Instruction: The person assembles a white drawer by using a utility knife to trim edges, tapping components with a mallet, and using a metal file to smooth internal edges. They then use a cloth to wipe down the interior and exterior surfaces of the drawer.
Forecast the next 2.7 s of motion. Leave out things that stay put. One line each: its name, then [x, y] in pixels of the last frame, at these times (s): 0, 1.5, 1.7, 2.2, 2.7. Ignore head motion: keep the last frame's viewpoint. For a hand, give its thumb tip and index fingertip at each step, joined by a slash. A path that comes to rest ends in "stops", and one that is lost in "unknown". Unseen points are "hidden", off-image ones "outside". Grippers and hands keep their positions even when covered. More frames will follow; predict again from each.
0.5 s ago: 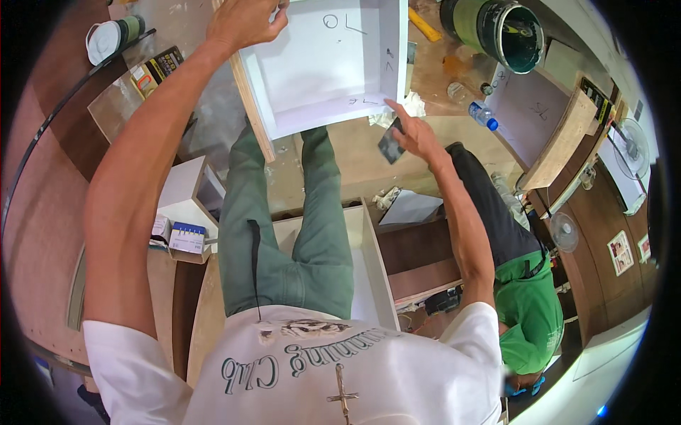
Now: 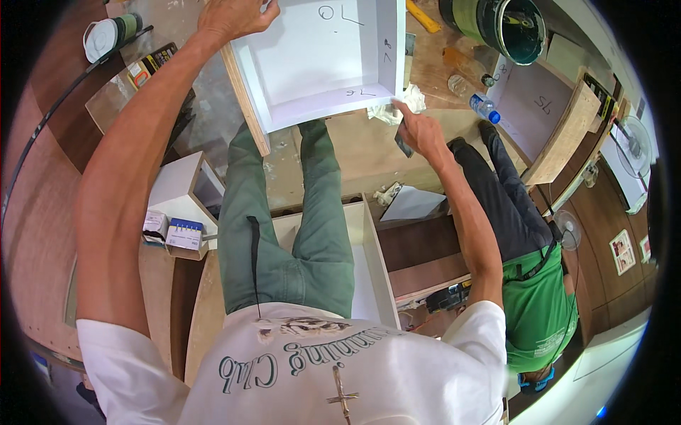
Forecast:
dark flat rectangular scraper: [404, 142] [446, 46] stops
right hand: [407, 126]/[398, 102] [368, 85]/[365, 65] [272, 102]/[265, 87] [340, 113]/[341, 90] [375, 137]/[393, 123]

